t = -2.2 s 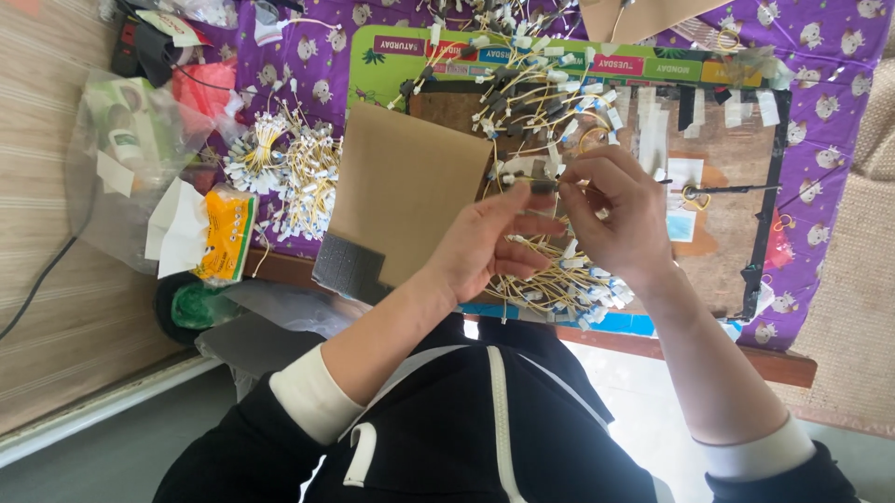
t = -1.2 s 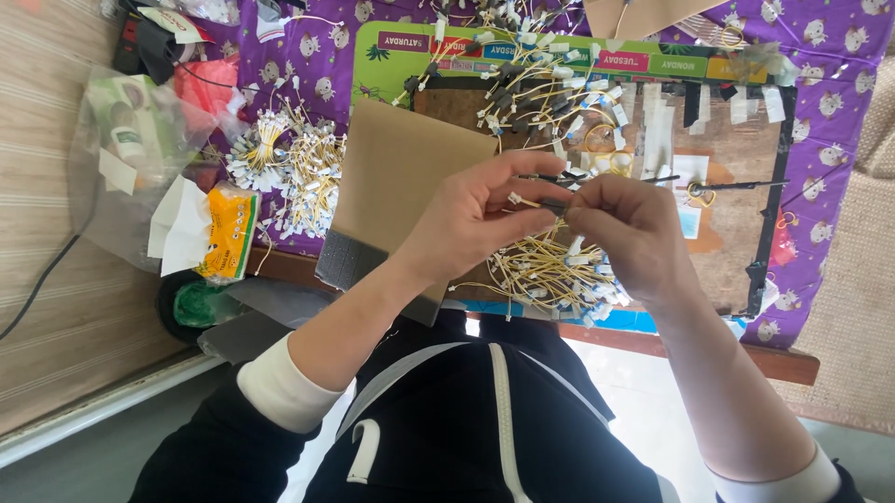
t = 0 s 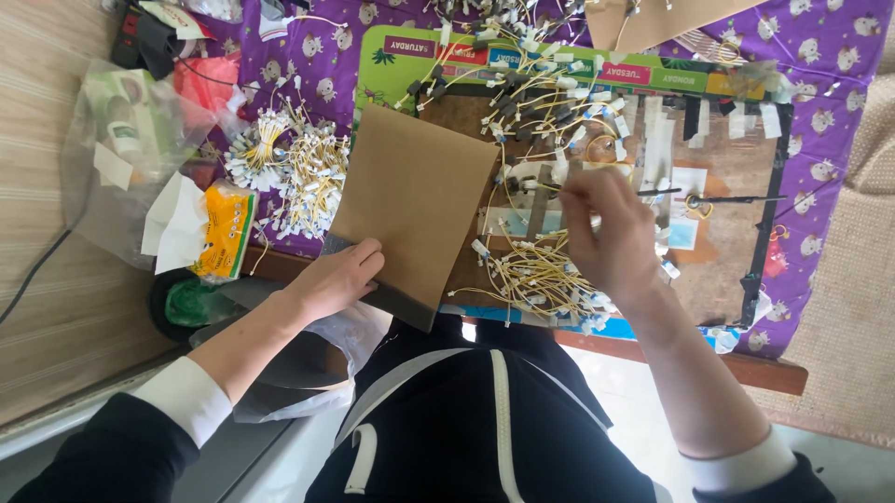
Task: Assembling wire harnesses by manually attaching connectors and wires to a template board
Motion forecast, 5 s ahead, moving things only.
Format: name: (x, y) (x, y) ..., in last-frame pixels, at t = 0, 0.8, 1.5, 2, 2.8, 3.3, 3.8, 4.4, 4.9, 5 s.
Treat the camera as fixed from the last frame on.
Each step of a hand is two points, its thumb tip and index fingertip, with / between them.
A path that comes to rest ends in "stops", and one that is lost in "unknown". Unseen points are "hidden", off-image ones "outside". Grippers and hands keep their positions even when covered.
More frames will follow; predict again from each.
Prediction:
yellow wire with white connectors: (562, 190) (557, 184) (560, 209) (547, 212) (553, 216) (432, 85) (433, 71) stops
yellow wire with white connectors: hidden hidden hidden hidden hidden hidden (512, 220) (543, 181) stops
gray foam strip: hidden (550, 193) (560, 192) (548, 212) (471, 127) (432, 85) (433, 71) stops
gray foam strip: hidden hidden hidden hidden hidden hidden hidden (399, 262) (501, 216) (518, 207)
left hand: (372, 289)/(375, 270) (547, 203)/(541, 197) (519, 157)/(566, 193) (540, 199)/(547, 185) (546, 223)/(548, 186) (425, 136)/(424, 97) (356, 276)/(369, 255) (405, 272)/(387, 257) (499, 232)/(485, 221) (518, 226)/(504, 214)
right hand: (566, 195)/(559, 192) (576, 193)/(570, 179) (588, 205)/(576, 211) (576, 212)/(565, 213) (563, 219)/(557, 226) (534, 223)/(502, 209) (508, 227)/(504, 221) (549, 173)/(541, 177) (550, 179)/(543, 190) (554, 180)/(548, 190)

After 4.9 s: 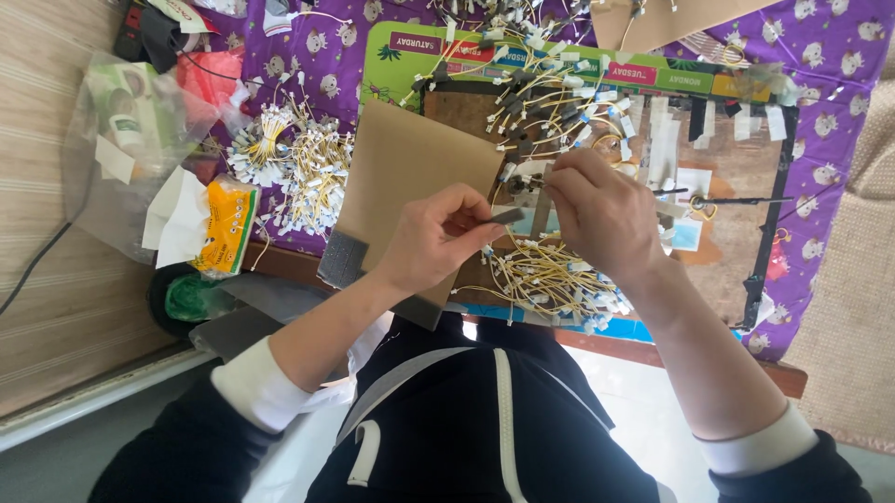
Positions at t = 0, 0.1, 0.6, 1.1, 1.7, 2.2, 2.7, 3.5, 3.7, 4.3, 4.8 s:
yellow wire with white connectors: (545, 183) (546, 183) (570, 185) (567, 186) (557, 204) (547, 201) (548, 224) (415, 81) stops
yellow wire with white connectors: hidden hidden hidden hidden hidden hidden hidden hidden (554, 256) (551, 185) (568, 181)
gray foam strip: (505, 217) (522, 208) (554, 195) (561, 190) (556, 191) (549, 191) (550, 224) (411, 83) stops
gray foam strip: hidden hidden hidden hidden hidden hidden hidden hidden hidden (406, 234) (555, 195)
left hand: (505, 233)/(491, 222) (523, 228)/(510, 215) (560, 204)/(541, 206) (569, 190)/(543, 206) (534, 151)/(572, 184) (531, 164)/(547, 153) (566, 233)/(602, 188) (354, 272)/(370, 242) (353, 274)/(364, 251) (404, 248)/(397, 241) (551, 205)/(545, 200)
right hand: (556, 181)/(548, 191) (559, 182)/(554, 191) (586, 195)/(576, 174) (582, 194)/(574, 187) (582, 199)/(576, 198) (578, 207)/(570, 210) (572, 229)/(559, 236) (543, 260)/(550, 256) (545, 256)/(547, 254) (555, 187)/(552, 194) (579, 191)/(575, 172)

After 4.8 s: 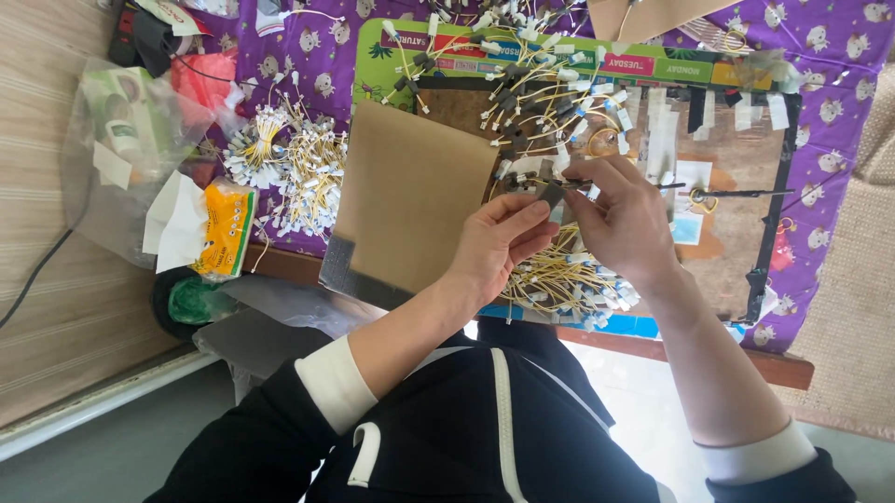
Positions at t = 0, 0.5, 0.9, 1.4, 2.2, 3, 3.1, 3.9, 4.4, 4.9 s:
yellow wire with white connectors: (562, 182) (563, 186) (554, 205) (544, 216) (482, 96) (446, 88) stops
yellow wire with white connectors: hidden hidden hidden hidden hidden hidden (572, 247) (557, 183) (560, 183) (550, 208)
gray foam strip: (550, 196) (556, 186) (556, 187) (545, 216) (482, 96) (446, 88) stops
gray foam strip: hidden hidden hidden hidden hidden hidden hidden (545, 209) (553, 187) (552, 197)
left hand: (544, 207)/(539, 201) (557, 185)/(542, 195) (516, 158)/(562, 196) (557, 228)/(548, 179) (480, 94)/(479, 71) (351, 274)/(351, 258) (351, 275)/(346, 262) (544, 220)/(539, 209) (557, 190)/(546, 194) (510, 153)/(558, 196)
right hand: (574, 192)/(568, 173) (577, 188)/(571, 184) (585, 204)/(573, 209) (571, 225)/(567, 222) (599, 220)/(582, 217) (543, 250)/(550, 250) (552, 236)/(547, 236) (569, 193)/(568, 174) (572, 194)/(568, 187) (568, 208)/(566, 211)

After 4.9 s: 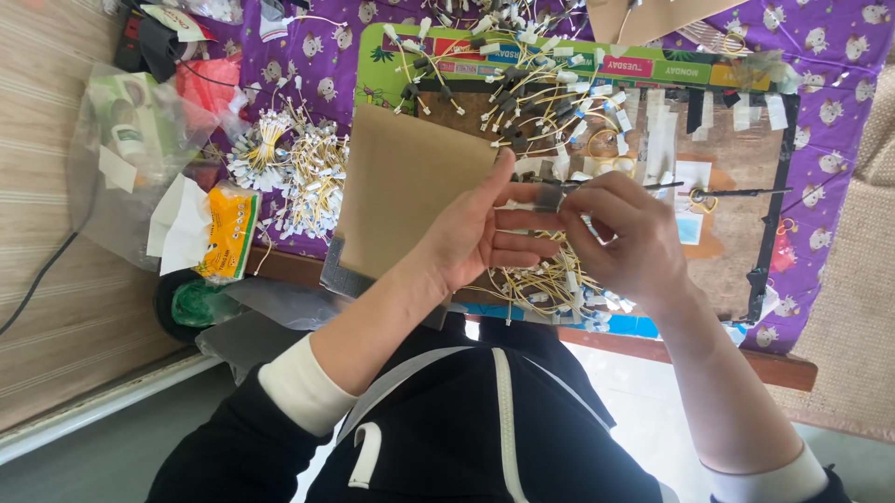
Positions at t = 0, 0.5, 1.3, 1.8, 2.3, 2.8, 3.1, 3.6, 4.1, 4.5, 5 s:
yellow wire with white connectors: (547, 208) (536, 213) (425, 91) (405, 94) (405, 94) (405, 94) (405, 94) hidden hidden hidden hidden
yellow wire with white connectors: hidden hidden hidden hidden hidden (547, 212) (556, 210) (538, 170) (558, 182) (558, 183) (550, 194)
gray foam strip: (548, 197) (538, 207) (422, 90) (405, 94) (405, 94) (405, 94) (405, 94) hidden hidden hidden hidden
gray foam strip: hidden hidden hidden hidden hidden (374, 226) (405, 230) (481, 214) (545, 194) (551, 186) (552, 176)
left hand: (506, 154)/(554, 197) (523, 184)/(535, 171) (433, 96)/(432, 77) (332, 273)/(344, 239) (338, 274)/(320, 260) (369, 245)/(362, 237) (408, 241)/(408, 233) (482, 225)/(480, 215) (549, 203)/(540, 205) (551, 189)/(542, 198) (500, 151)/(556, 186)
right hand: (565, 209)/(563, 212) (560, 222)/(557, 224) (547, 244)/(520, 231) (554, 232)/(523, 210) (550, 246)/(510, 229) (533, 244)/(533, 243) (552, 230)/(542, 231) (546, 178)/(544, 186) (571, 192)/(567, 176) (573, 191)/(569, 184) (576, 194)/(566, 198)

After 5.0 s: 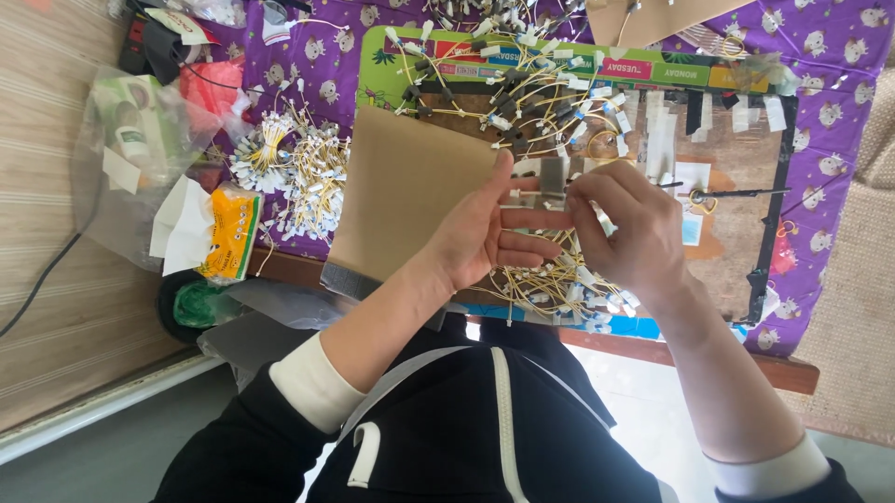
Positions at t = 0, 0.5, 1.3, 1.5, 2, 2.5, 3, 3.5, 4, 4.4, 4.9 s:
yellow wire with white connectors: (551, 194) (550, 205) (476, 112) (472, 114) (459, 114) (459, 114) (459, 114) hidden hidden hidden hidden
yellow wire with white connectors: hidden hidden hidden (669, 228) (665, 183) (548, 189) (545, 185) (561, 184) stops
gray foam strip: (552, 176) (553, 205) hidden hidden hidden hidden hidden hidden hidden hidden hidden
gray foam strip: hidden hidden hidden hidden hidden hidden hidden (562, 232) (570, 251) (548, 196) (553, 190)
left hand: (502, 152)/(556, 186) (562, 214)/(550, 168) (496, 114)/(498, 103) (478, 70)/(452, 39) (372, 291)/(379, 268) (441, 327)/(437, 319) (436, 300)/(407, 311) (569, 234)/(548, 213) (564, 258)/(559, 243) (550, 209)/(540, 199) (556, 192)/(537, 198)
right hand: (576, 194)/(566, 198) (579, 210)/(573, 212) (632, 224)/(624, 219) (655, 219)/(645, 217) (659, 185)/(644, 179) (551, 194)/(542, 186) (558, 189)/(548, 189) (561, 200)/(588, 122) (558, 206)/(580, 126) (570, 192)/(566, 180) (569, 193)/(565, 183)

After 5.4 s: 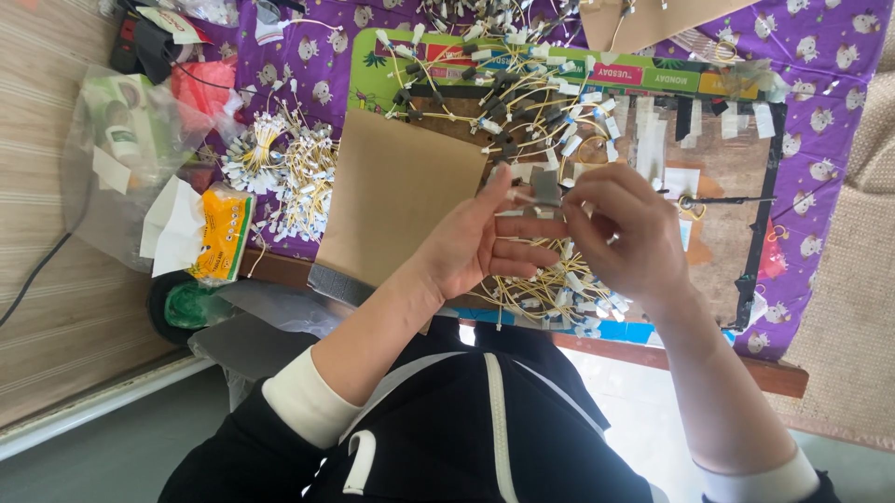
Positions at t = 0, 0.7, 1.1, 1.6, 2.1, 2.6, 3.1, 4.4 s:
yellow wire with white connectors: (544, 203) (535, 229) (471, 175) (448, 141) stops
yellow wire with white connectors: hidden hidden hidden (558, 227) (551, 196) (535, 179) (551, 188) (532, 217)
gray foam strip: (545, 187) (537, 226) (467, 175) (448, 141) stops
gray foam strip: hidden hidden hidden hidden hidden (490, 222) (532, 201) (536, 213)
left hand: (503, 163)/(554, 201) (516, 196)/(537, 171) (510, 181)/(515, 154) (396, 312)/(423, 298) (407, 329)/(398, 346) (480, 236)/(471, 193) (525, 213)/(519, 210) (522, 210)/(532, 187)
right hand: (571, 203)/(562, 207) (555, 234)/(549, 238) (569, 200)/(556, 212) (544, 222)/(545, 220) (557, 200)/(552, 197) (551, 189)/(537, 194) (557, 197)/(561, 179) (561, 226)/(551, 225)

